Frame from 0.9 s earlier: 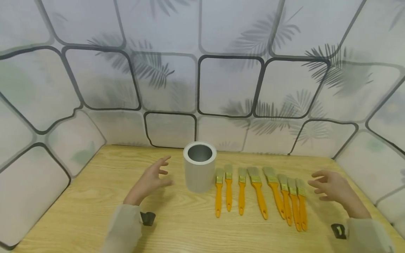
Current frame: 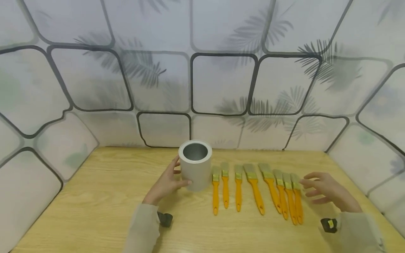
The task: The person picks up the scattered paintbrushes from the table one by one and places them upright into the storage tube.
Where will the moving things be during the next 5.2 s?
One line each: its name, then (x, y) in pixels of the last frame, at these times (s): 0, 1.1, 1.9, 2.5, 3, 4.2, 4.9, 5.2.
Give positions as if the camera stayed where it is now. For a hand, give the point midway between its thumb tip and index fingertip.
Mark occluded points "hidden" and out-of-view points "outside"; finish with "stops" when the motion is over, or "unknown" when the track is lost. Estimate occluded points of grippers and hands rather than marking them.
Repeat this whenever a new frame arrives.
orange-handled paintbrush: (297, 199) (297, 199) (301, 198) (301, 188) (296, 180) (277, 163) (265, 155) (259, 151)
right hand: (303, 178) (300, 189) (299, 191) (303, 179) (298, 173) (279, 159) (270, 153) (263, 149)

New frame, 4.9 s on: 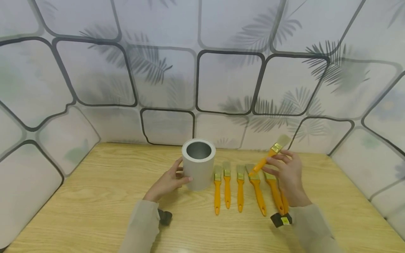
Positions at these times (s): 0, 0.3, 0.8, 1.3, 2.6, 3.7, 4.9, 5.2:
orange-handled paintbrush: (268, 156) (263, 152) (252, 145) (243, 139) (199, 152) stops
right hand: (273, 154) (267, 150) (256, 144) (245, 140) (214, 144) (252, 157) (294, 173) (297, 178)

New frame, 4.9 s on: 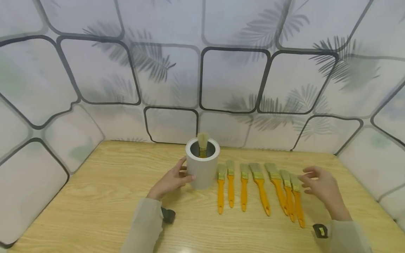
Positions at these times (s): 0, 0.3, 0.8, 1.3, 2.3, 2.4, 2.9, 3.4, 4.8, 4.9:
orange-handled paintbrush: (298, 200) (298, 200) (298, 200) (300, 200) (300, 200) (300, 200) (301, 196) (300, 178) (281, 157) (278, 156)
right hand: (299, 173) (302, 178) (299, 188) (297, 192) unknown

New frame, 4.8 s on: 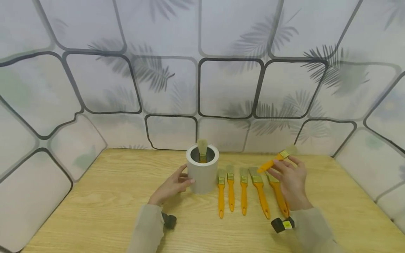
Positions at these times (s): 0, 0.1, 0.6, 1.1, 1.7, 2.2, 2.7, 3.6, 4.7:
orange-handled paintbrush: (277, 160) (274, 158) (261, 152) (255, 144) (241, 140) (229, 139) (200, 156) stops
right hand: (281, 158) (278, 157) (266, 151) (258, 143) (243, 141) (227, 143) (214, 146) (253, 154) (282, 164)

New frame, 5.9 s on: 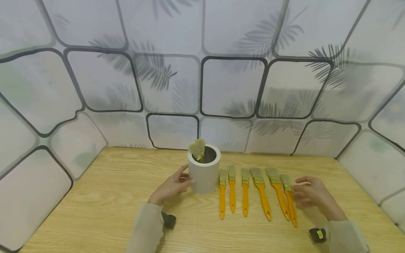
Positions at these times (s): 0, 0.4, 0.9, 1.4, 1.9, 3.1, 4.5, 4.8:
orange-handled paintbrush: (290, 200) (290, 200) (289, 200) (291, 197) (291, 192) (282, 169) (266, 150) (264, 145)
right hand: (294, 184) (292, 189) (289, 193) (290, 190) (293, 183) (283, 163) (271, 146) (268, 142)

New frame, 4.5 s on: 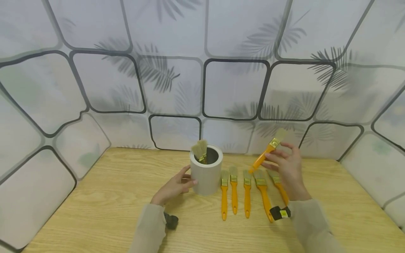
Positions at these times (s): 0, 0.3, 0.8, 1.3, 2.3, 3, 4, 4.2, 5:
orange-handled paintbrush: (268, 151) (266, 146) (251, 141) (238, 138) (211, 156) stops
right hand: (273, 147) (270, 144) (256, 139) (241, 136) (240, 146) (261, 161) (284, 173) (285, 175) (285, 185)

